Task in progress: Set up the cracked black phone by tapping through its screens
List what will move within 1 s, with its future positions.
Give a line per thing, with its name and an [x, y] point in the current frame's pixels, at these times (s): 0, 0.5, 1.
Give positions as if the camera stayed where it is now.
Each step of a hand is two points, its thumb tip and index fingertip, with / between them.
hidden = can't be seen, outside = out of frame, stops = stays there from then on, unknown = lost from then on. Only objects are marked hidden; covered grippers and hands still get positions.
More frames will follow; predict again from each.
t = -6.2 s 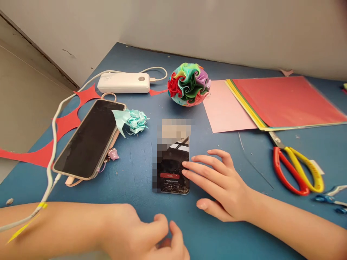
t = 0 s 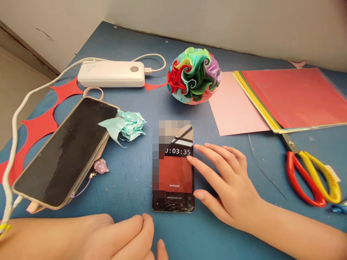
right hand: [197, 190]/[190, 162] [197, 183]/[191, 158] [196, 182]/[190, 157]

